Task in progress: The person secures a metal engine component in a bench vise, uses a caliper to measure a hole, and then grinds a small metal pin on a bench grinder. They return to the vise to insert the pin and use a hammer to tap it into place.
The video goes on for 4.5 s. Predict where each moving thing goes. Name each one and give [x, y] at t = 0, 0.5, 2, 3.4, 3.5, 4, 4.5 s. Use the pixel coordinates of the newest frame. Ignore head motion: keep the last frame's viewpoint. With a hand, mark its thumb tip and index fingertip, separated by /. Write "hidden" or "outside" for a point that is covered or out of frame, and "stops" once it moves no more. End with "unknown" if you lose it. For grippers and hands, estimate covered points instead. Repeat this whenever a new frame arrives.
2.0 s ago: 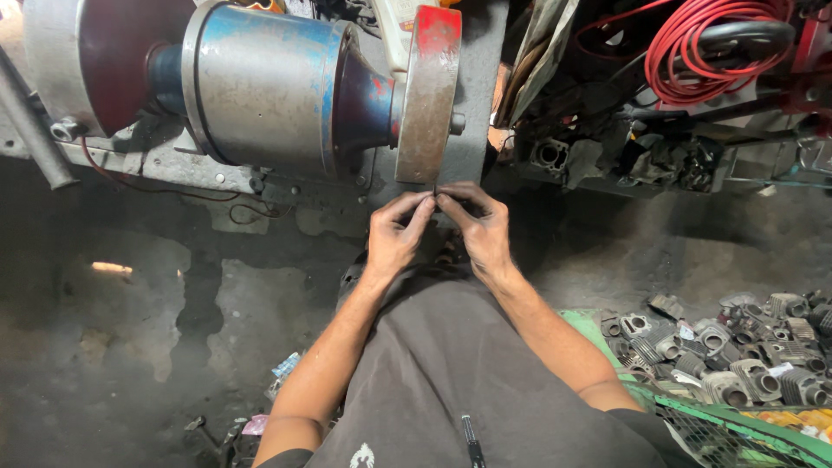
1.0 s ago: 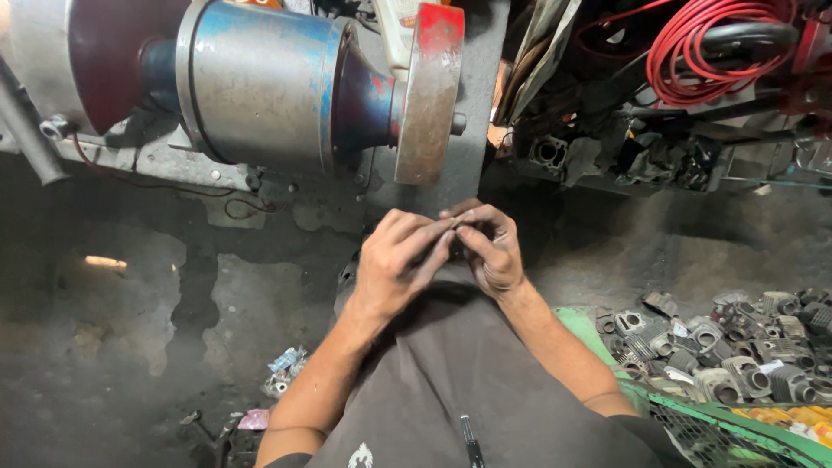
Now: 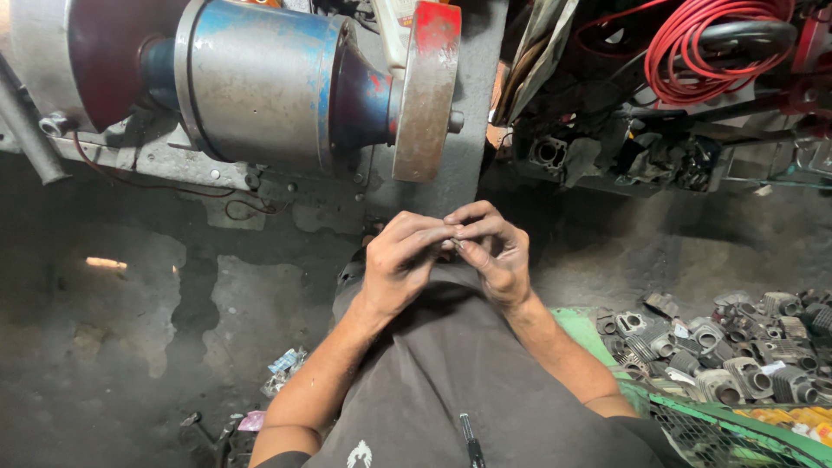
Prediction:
small thin metal pin: [454, 241] [454, 241] [436, 186] [478, 232] [479, 222] hidden hidden
left hand: [441, 244]/[451, 226] [441, 242]/[453, 226] [433, 201]/[437, 192] [461, 248]/[462, 228] [464, 249]/[465, 217] [426, 278]/[426, 245] [391, 268]/[384, 241]
right hand: [464, 244]/[461, 236] [463, 245]/[462, 236] [443, 200]/[439, 191] [472, 239]/[470, 231] [480, 221]/[478, 216] outside outside

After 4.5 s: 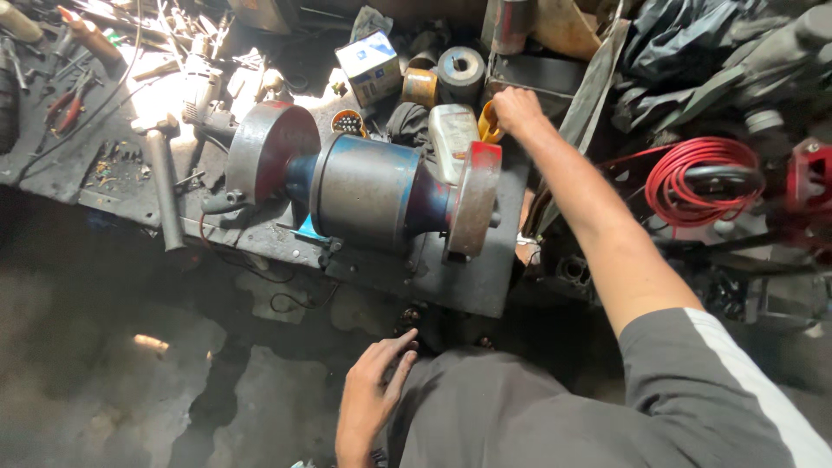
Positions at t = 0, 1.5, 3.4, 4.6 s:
left hand: [415, 353]/[413, 329] [199, 371]/[204, 350] outside outside
right hand: [499, 122]/[496, 113] [396, 156]/[408, 144] outside outside

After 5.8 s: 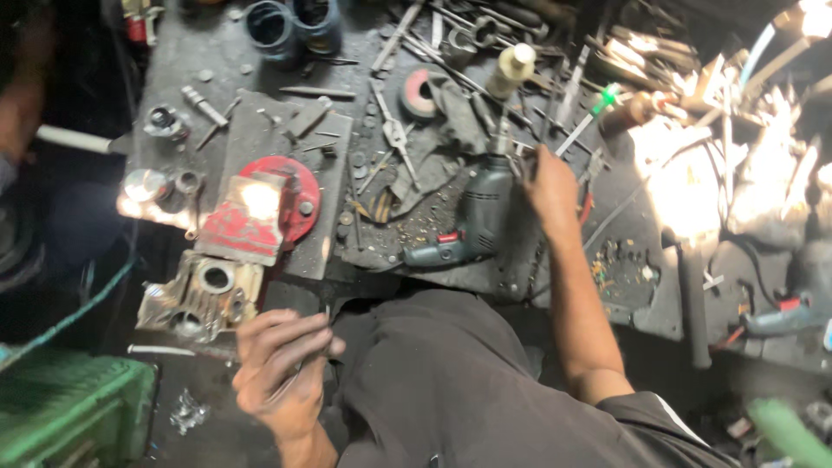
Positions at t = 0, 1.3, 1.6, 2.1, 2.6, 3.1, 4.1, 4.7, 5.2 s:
small thin metal pin: [328, 315] [221, 378] [252, 366] [262, 359] [263, 352] [272, 351] [274, 358] [264, 352] [252, 349]
steel shaft with splined end: [524, 173] [430, 220] [442, 225] [450, 228] [421, 271] outside outside [332, 467] [343, 467]
left hand: [331, 340]/[325, 330] [241, 393]/[209, 394] [269, 385]/[245, 382] [282, 373]/[256, 377] [289, 361]/[265, 364] [297, 360]/[274, 367] [280, 358]/[267, 353] [276, 351]/[256, 348] [266, 350]/[245, 350]
right hand: [519, 164]/[529, 154] [444, 209]/[455, 216] [445, 218]/[453, 222] [445, 223]/[458, 222] [409, 274]/[416, 268] outside [312, 456]/[322, 464] [302, 452]/[317, 450] [308, 454]/[327, 450]

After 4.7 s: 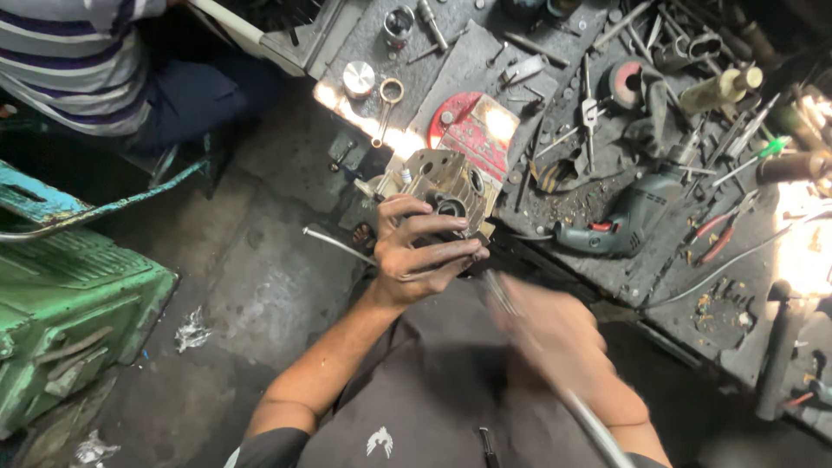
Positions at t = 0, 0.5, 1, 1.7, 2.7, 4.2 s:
small thin metal pin: [472, 252] [470, 244] [470, 246] [467, 242] hidden [421, 238]
steel shaft with splined end: [551, 374] [604, 375] [573, 349] [617, 364] [621, 253] [630, 225]
left hand: [475, 256]/[476, 245] [474, 252]/[474, 242] [470, 248]/[467, 234] [471, 247]/[465, 234] [456, 242]/[470, 231] [425, 258]/[407, 240]
right hand: [517, 352]/[532, 355] [561, 352]/[574, 356] [518, 326]/[523, 312] [515, 295]/[497, 279] [570, 250]/[590, 248] [587, 225]/[611, 223]

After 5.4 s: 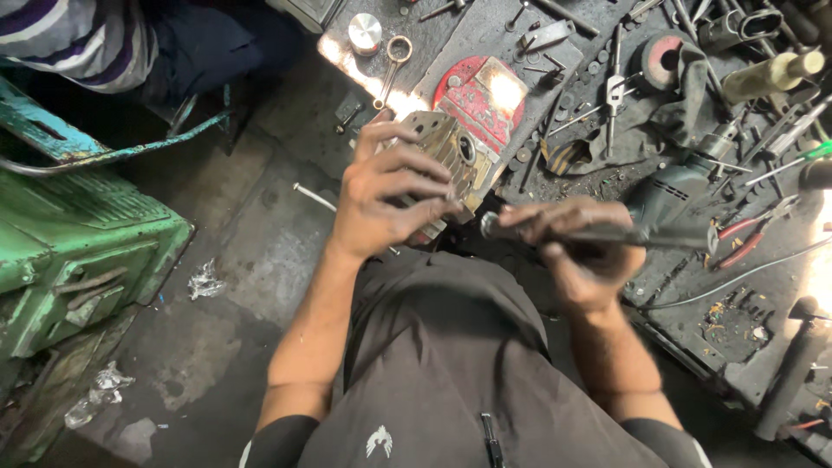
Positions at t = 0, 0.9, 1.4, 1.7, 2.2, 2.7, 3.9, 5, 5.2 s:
small thin metal pin: [451, 194] [436, 178] [441, 195] [453, 205] [458, 208] [467, 210] [472, 216] [485, 211] [487, 210]
steel shaft with splined end: [598, 233] [600, 190] [657, 296] [607, 302] [589, 338] [596, 349] [559, 353] [540, 257] [577, 334]
left hand: [455, 203]/[445, 185] [444, 189]/[436, 166] [442, 205]/[439, 182] [448, 208]/[448, 189] [457, 213]/[458, 192] [461, 218]/[461, 199] [471, 227]/[470, 201] [482, 220]/[485, 200] [480, 219]/[485, 198]
right hand: [545, 241]/[564, 220] [545, 208]/[559, 187] [589, 295]/[617, 271] [502, 252]/[525, 273] [554, 309]/[517, 292] [531, 293]/[511, 276] [556, 400]/[577, 396] [501, 241]/[502, 251] [528, 266]/[527, 277]

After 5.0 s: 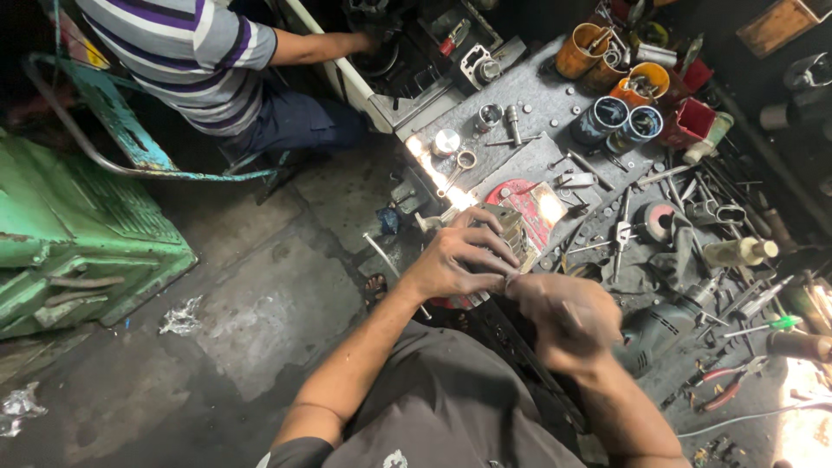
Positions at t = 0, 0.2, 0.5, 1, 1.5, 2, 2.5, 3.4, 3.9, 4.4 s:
small thin metal pin: [508, 280] [510, 280] [510, 279] hidden hidden hidden hidden hidden [485, 245] [501, 252]
steel shaft with splined end: [569, 319] [599, 385] [614, 383] [633, 311] [630, 301] [623, 289] [640, 294] [643, 290] [635, 284] [635, 284]
left hand: [504, 288]/[512, 271] [502, 287]/[511, 270] [503, 287]/[511, 270] [484, 274]/[511, 269] [478, 268]/[503, 269] [492, 267]/[512, 268] [489, 265]/[511, 263] [503, 243]/[515, 218] [487, 255]/[480, 230] [492, 271]/[486, 248]
right hand: [538, 302]/[537, 310] [561, 324]/[558, 334] [585, 337]/[572, 333] [591, 296]/[606, 302] [592, 299]/[605, 292] [590, 287]/[602, 281] [612, 287]/[622, 283] [617, 285]/[626, 281] [608, 279]/[619, 277] [608, 278]/[618, 277]

